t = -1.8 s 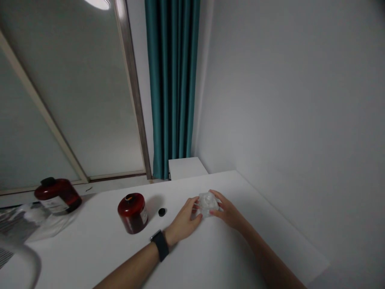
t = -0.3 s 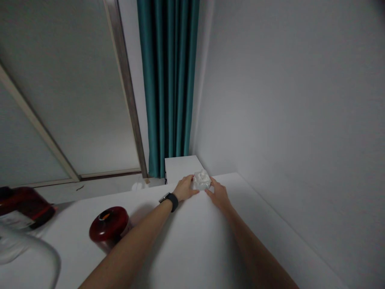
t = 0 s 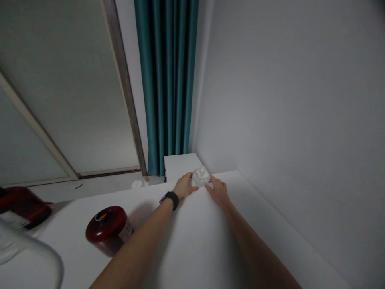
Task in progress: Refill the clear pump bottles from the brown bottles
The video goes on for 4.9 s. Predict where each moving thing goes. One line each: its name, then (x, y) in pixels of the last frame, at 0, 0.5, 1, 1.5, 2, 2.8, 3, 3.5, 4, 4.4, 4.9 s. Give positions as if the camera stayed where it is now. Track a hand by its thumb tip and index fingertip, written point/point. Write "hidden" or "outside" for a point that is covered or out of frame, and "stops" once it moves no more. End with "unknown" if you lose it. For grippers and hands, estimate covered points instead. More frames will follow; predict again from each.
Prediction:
brown bottle with white label: (109, 230) (109, 230) (109, 230) (109, 230) (109, 230) (109, 230) (109, 230) (112, 235) (89, 271) (71, 287) (69, 287)
small black bottle cap: (151, 224) (151, 224) (151, 224) (151, 224) (151, 224) (151, 224) (151, 224) (151, 224) (151, 224) (151, 224) (145, 232)
left hand: (197, 189)/(195, 175) (197, 189)/(195, 176) (196, 189)/(194, 174) (193, 193)/(190, 181) (188, 207)/(188, 198) (96, 231)/(109, 223) (38, 267)/(57, 248) (94, 259)/(93, 225) (86, 288)/(86, 241) outside/(79, 245) outside/(75, 245)
right hand: (207, 186)/(207, 176) (207, 186)/(206, 180) (208, 186)/(207, 177) (211, 187)/(212, 176) (210, 203)/(208, 193) (164, 218)/(159, 206) (150, 223)/(143, 212) (138, 238)/(133, 216) (148, 233)/(136, 224) (153, 230)/(146, 219) (151, 238)/(137, 226)

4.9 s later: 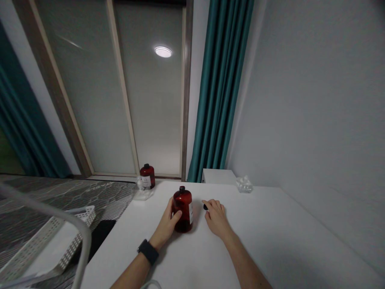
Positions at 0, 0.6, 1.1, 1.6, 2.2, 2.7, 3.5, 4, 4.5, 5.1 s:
brown bottle with white label: (183, 210) (184, 210) (183, 208) (189, 211) stops
left hand: (182, 208)/(181, 194) (183, 210)/(182, 194) (185, 213)/(180, 194) (186, 222)/(187, 195) (186, 225)/(190, 197) (186, 224)/(189, 197) (186, 224)/(191, 198) (185, 224)/(191, 197) (186, 225)/(193, 199) (185, 225)/(193, 200)
right hand: (209, 212)/(201, 202) (208, 209)/(200, 204) (204, 203)/(198, 197) (208, 198)/(210, 202) (204, 207)/(203, 206) (212, 207)/(205, 208) (204, 209)/(199, 200) (204, 209)/(199, 202) (203, 208)/(200, 206) (203, 209)/(200, 206)

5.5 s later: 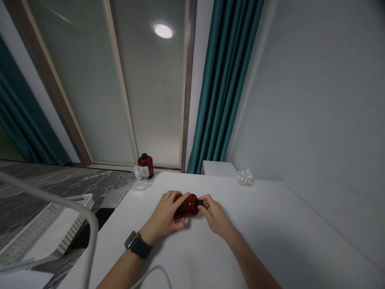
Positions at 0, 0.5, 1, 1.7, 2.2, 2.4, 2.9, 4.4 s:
brown bottle with white label: (187, 206) (187, 203) (181, 209) (188, 212) (195, 217) (196, 216) (198, 212) (183, 173)
small black bottle cap: (200, 203) (196, 191) (185, 182) (190, 185) (196, 190) (199, 189) (202, 187) (185, 162)
left hand: (179, 217)/(191, 193) (185, 212)/(186, 188) (176, 199)/(184, 194) (180, 197)/(188, 191) (186, 201)/(191, 191) (187, 204)/(191, 191) (199, 235)/(197, 193) (160, 205)/(167, 200)
right hand: (200, 206)/(197, 203) (205, 197)/(202, 193) (196, 207)/(190, 196) (199, 201)/(199, 196) (203, 199)/(202, 190) (202, 201)/(201, 189) (204, 198)/(204, 190) (181, 171)/(187, 162)

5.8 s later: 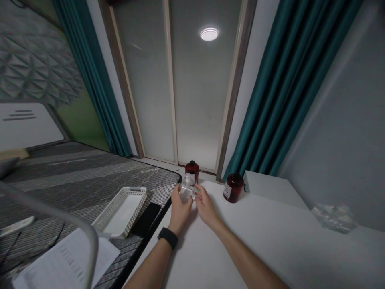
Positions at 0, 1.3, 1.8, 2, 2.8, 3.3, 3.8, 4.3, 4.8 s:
clear square bottle: (187, 192) (255, 237) (250, 243) (252, 246) (249, 244) (248, 237) (254, 246) (251, 241) (251, 243)
white pump head with tube: (189, 180) (276, 236) (268, 241) (270, 243) (266, 237) (262, 231) (270, 243) (264, 236) (266, 235)
left hand: (189, 196)/(181, 184) (260, 256)/(259, 225) (256, 255)/(248, 229) (258, 258)/(250, 232) (253, 256)/(247, 233) (252, 247)/(242, 226) (257, 260)/(251, 234) (255, 253)/(246, 229) (255, 253)/(247, 228)
right hand: (196, 196)/(194, 185) (264, 236)/(266, 233) (259, 241)/(262, 236) (257, 239)/(263, 239) (259, 240)/(261, 225) (273, 244)/(279, 225) (260, 245)/(274, 223) (270, 249)/(281, 224) (266, 244)/(282, 224)

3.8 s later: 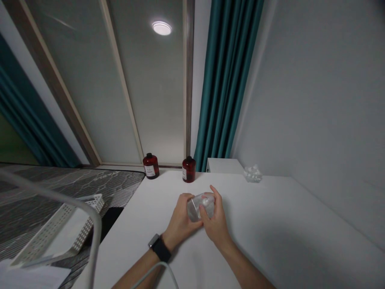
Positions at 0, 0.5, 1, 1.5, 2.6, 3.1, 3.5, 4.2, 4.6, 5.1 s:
white pump head with tube: (206, 200) (202, 197) (204, 196) (206, 196) (216, 193) (222, 192) (220, 192) (219, 192) (221, 190) (220, 189)
right hand: (202, 204)/(211, 187) (208, 205)/(214, 185) (205, 202)/(215, 185) (203, 202)/(216, 185) (215, 194)/(215, 190) (221, 191)/(218, 188) (222, 191)/(218, 188) (219, 191)/(217, 188) (221, 190)/(218, 187) (221, 188)/(217, 186)

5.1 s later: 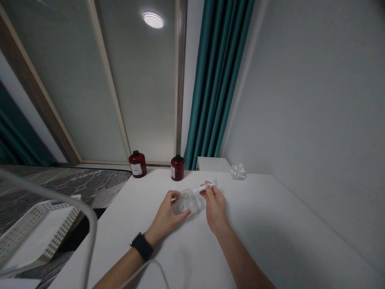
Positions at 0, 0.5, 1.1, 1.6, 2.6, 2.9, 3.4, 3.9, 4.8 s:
white pump head with tube: (206, 186) (205, 187) (208, 186) (208, 186) (204, 197) (205, 196) (213, 192) stops
left hand: (187, 210)/(181, 197) (185, 208)/(179, 196) (182, 207)/(176, 194) (181, 206)/(175, 194) (182, 206)/(178, 189) (181, 205)/(179, 188) (179, 206)/(178, 188) (178, 205)/(179, 189) (154, 190)/(156, 188)
right hand: (207, 185)/(204, 184) (205, 186)/(202, 184) (209, 185)/(213, 180) (209, 186)/(212, 182) (206, 197)/(203, 196) (207, 198)/(205, 194) (214, 192)/(214, 188) (188, 207)/(188, 191) (196, 195)/(193, 187)

